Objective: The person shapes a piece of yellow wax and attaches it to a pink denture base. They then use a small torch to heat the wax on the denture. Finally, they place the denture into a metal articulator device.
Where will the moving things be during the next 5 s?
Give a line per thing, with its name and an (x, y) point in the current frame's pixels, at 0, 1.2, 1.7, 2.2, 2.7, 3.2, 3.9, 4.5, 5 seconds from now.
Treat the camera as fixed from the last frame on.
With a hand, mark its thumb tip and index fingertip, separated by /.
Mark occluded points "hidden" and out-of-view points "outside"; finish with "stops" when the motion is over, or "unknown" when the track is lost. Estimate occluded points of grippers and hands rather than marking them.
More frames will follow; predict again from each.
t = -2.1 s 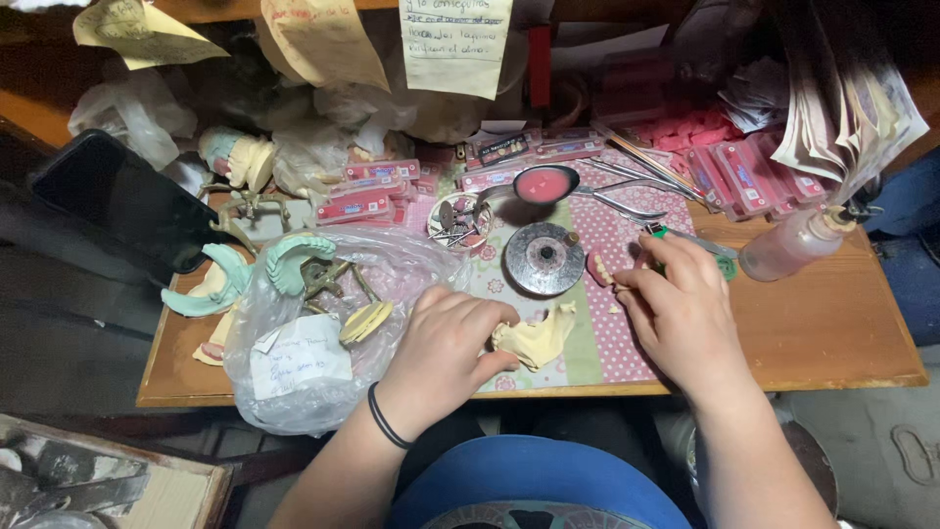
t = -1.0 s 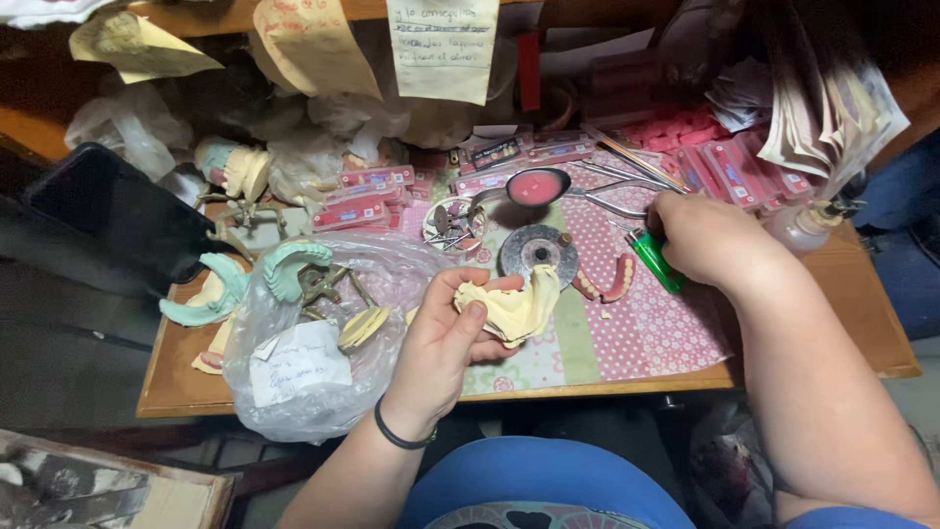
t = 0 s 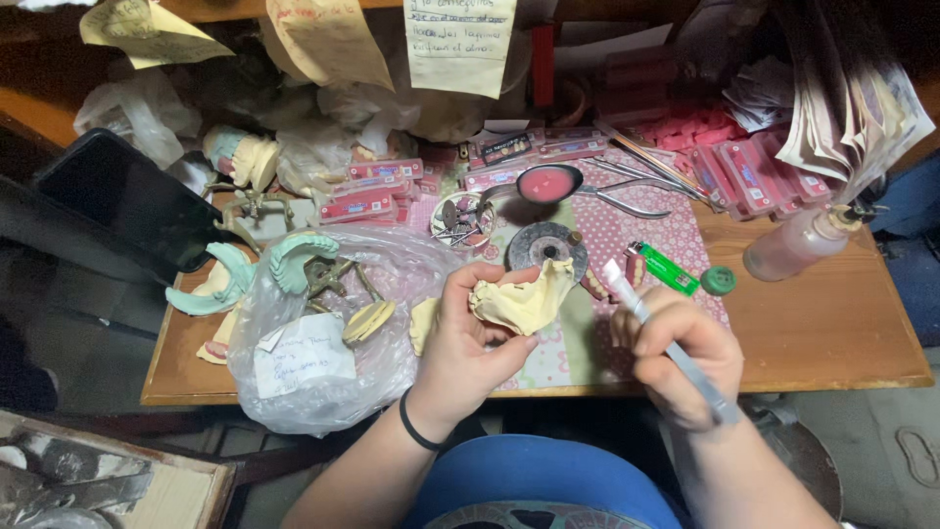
metal scalpel: (668, 345) (650, 326) (643, 328) (626, 344) (623, 344) (615, 352) (619, 350) (615, 342) (616, 333)
left hand: (538, 344)/(501, 274) (542, 339)/(520, 300) (537, 336)/(520, 306) (535, 332)/(522, 309) (543, 331)/(523, 316) (543, 333)/(510, 322) stops
right hand: (637, 369)/(640, 352) (584, 302)/(611, 313) (575, 306)/(600, 316) (564, 311)/(583, 323) (561, 304)/(580, 319) (548, 312)/(569, 330) (559, 313)/(576, 326) (550, 307)/(573, 327) (560, 305)/(586, 322)

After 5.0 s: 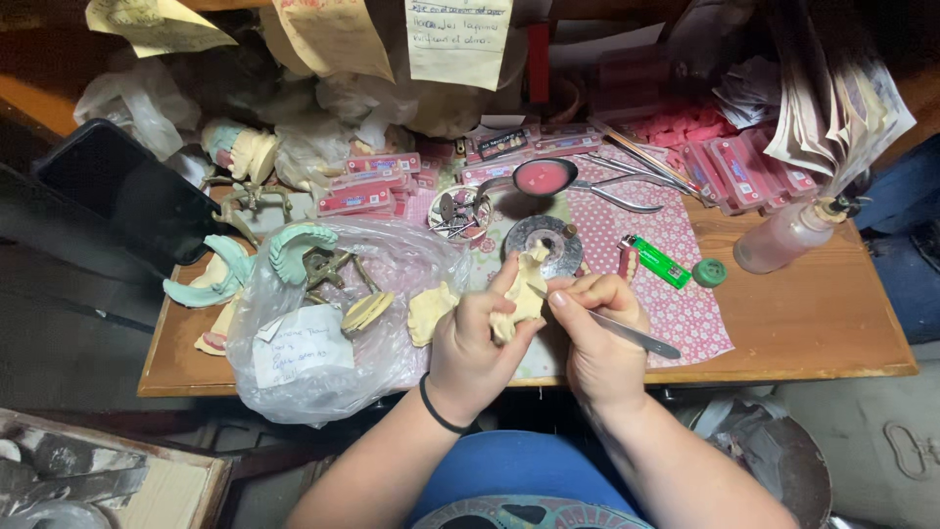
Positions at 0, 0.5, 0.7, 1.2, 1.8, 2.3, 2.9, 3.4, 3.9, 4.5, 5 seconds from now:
yellow dental arch cast: (521, 295) (524, 299) (525, 299) (527, 305) (527, 305) (529, 300) (523, 291) (514, 288) (506, 282) (518, 286) (506, 296)
metal scalpel: (608, 323) (600, 363) (595, 380) (597, 383) (602, 386) (621, 332) (634, 302) (619, 333) (640, 334) (583, 296) (557, 299)
left hand: (531, 318)/(502, 317) (531, 329)/(499, 295) (531, 333)/(499, 297) (527, 339)/(497, 304) (527, 342)/(500, 300) (538, 333)/(506, 306) (534, 331)/(504, 293) (532, 327)/(506, 285) (511, 314)/(495, 272) (506, 309)/(498, 242) (523, 336)/(487, 276)
right hand: (553, 296)/(579, 313) (540, 338)/(558, 343) (545, 351)/(553, 354) (544, 346)/(553, 356) (544, 340)/(552, 350) (558, 305)/(580, 314) (574, 288)/(597, 288) (580, 331)/(610, 330) (618, 336)/(600, 268) (588, 309)/(578, 277) (558, 307)/(558, 297)

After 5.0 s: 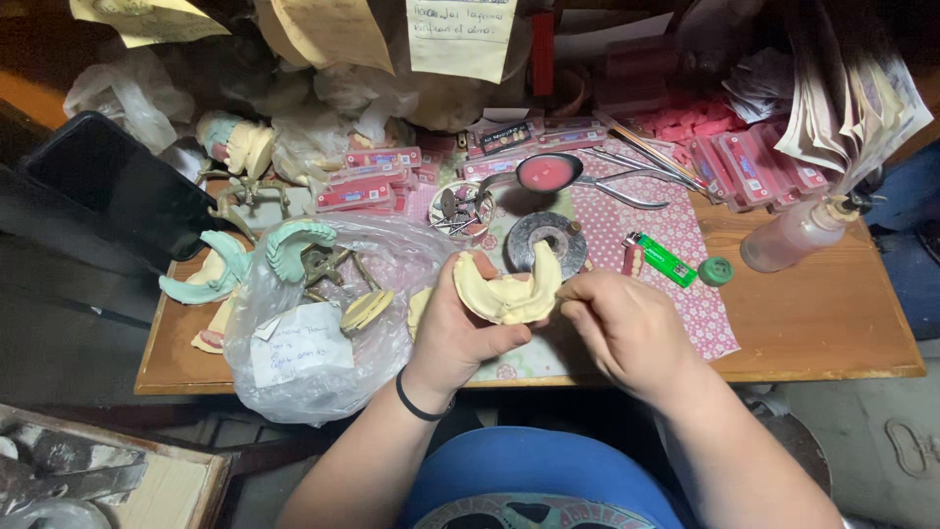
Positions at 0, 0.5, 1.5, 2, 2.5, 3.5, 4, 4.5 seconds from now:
yellow dental arch cast: (510, 294) (520, 301) (528, 301) (523, 294) (528, 294) (534, 291) (529, 279) (531, 290)
pink denture with teeth: (630, 260) (630, 260) (630, 260) (630, 260) (630, 260) (630, 260) (621, 276) (587, 285)
metal scalpel: (562, 298) (548, 298) (562, 296) (557, 296) (565, 303) (600, 306) (709, 304) (709, 304)
left hand: (527, 336)/(491, 273) (529, 334)/(495, 287) (544, 324)/(517, 285) (540, 318)/(511, 279) (537, 328)/(500, 284) (563, 341)/(511, 284) (547, 322)/(505, 232) (555, 335)/(520, 236)
right hand: (564, 306)/(563, 296) (540, 341)/(581, 305) (544, 339)/(599, 298) (547, 331)/(591, 299) (602, 304)/(584, 300) (635, 309)/(613, 294) (641, 292)/(624, 272) (612, 313)/(599, 291)

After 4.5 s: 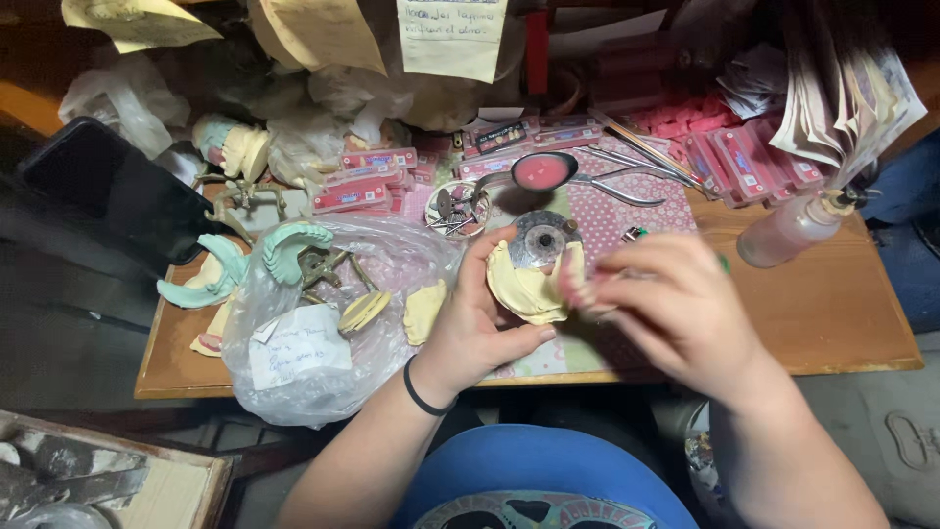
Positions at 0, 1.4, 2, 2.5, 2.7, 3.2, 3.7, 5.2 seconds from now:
yellow dental arch cast: (527, 288) (530, 299) (552, 301) (552, 318) (552, 322) (545, 321) (552, 291) (543, 290)
pink denture with teeth: (579, 282) (530, 289) (556, 286) (553, 305) (552, 309) (546, 309) (556, 307) (552, 297)
left hand: (551, 333)/(516, 234) (534, 327)/(517, 239) (548, 321)/(513, 230) (542, 315)/(548, 279) (542, 311)/(552, 283) (530, 303)/(541, 290) (523, 327)/(487, 214) (524, 308)/(508, 270)
right hand: (608, 310)/(594, 288) (562, 347)/(559, 260) (578, 312)/(579, 268) (578, 315)/(577, 274) (573, 327)/(579, 283) (564, 321)/(564, 286) (572, 310)/(573, 315) (560, 317)/(584, 272)

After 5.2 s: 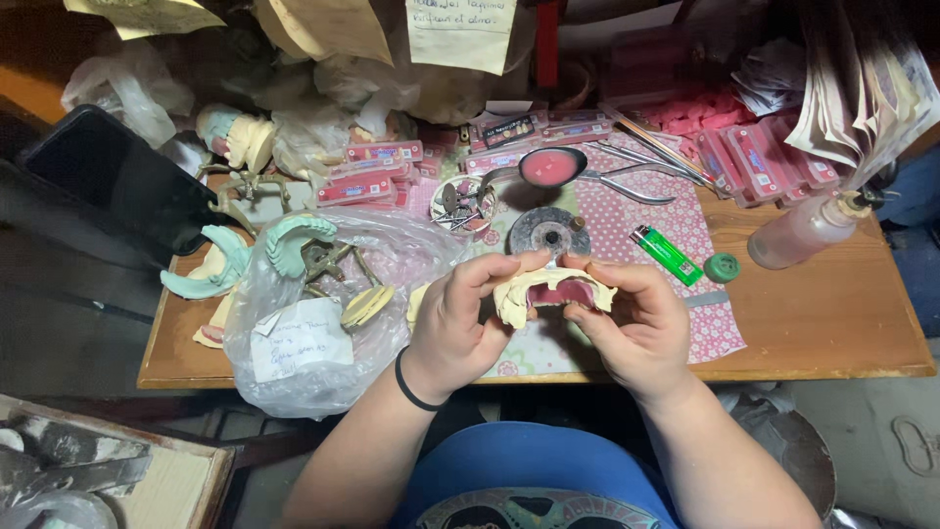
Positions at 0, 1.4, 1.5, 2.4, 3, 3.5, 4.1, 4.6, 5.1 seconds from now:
yellow dental arch cast: (549, 287) (560, 284) (568, 287) (596, 280) (647, 262) (639, 271) (639, 271) (630, 254) (649, 219)
pink denture with teeth: (560, 294) (563, 301) (579, 298) (484, 243) stops
green lighter: (668, 254) (668, 254) (668, 254) (668, 254) (668, 254) (679, 230) (674, 290) (659, 292) (661, 262)
left hand: (530, 304)/(515, 265) (539, 300)/(521, 230) (550, 318)/(556, 267) (515, 287)/(503, 266) stops
right hand: (566, 314)/(592, 269) (565, 333)/(613, 233) (577, 332)/(611, 236) (590, 322)/(628, 219) (630, 292)/(686, 232) (684, 225)/(695, 217) (637, 286)/(649, 261) (624, 292)/(648, 282) (645, 261)/(660, 233)

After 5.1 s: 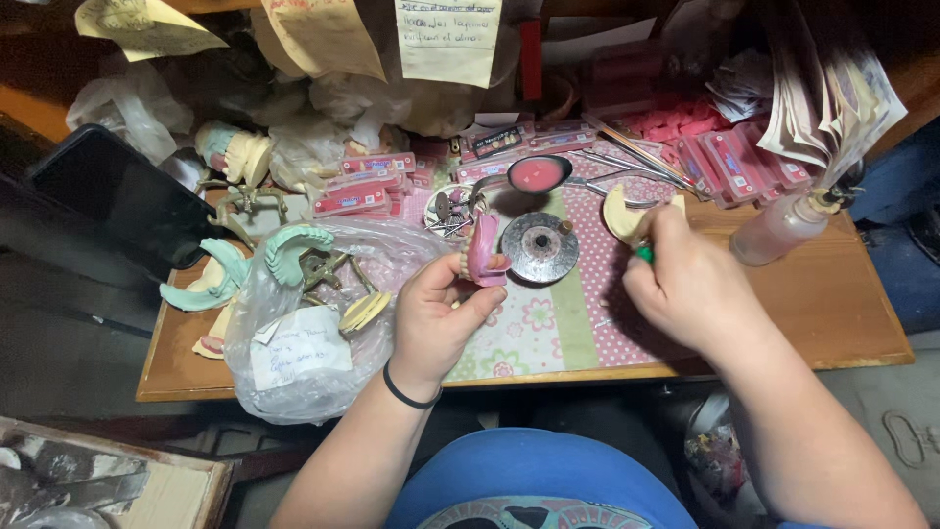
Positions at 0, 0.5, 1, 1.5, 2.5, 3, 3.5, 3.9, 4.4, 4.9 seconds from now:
pink denture with teeth: (483, 248) (508, 263) (495, 263) (485, 261) (483, 259) (488, 259) (483, 257) (479, 252) (480, 248) (473, 245)
green lighter: (645, 254) (569, 245) (603, 233) (667, 271) (694, 282) stops
pink plastic torch bottle: (781, 226) (781, 226) (781, 226) (781, 226) (601, 271) (598, 268) (594, 270) stops
left hand: (508, 293)/(493, 267) (523, 299)/(505, 292) (510, 296)/(492, 293) (503, 295)/(496, 283) (513, 290)/(491, 284) (513, 290)/(492, 291) (511, 288)/(487, 289) (503, 287)/(483, 285) (503, 285)/(482, 280) (496, 283)/(481, 271)
right hand: (633, 260)/(646, 232) (578, 247)/(563, 237) (598, 246)/(605, 210) (682, 269)/(675, 253) (576, 299)/(615, 251) (572, 291)/(598, 253) stops

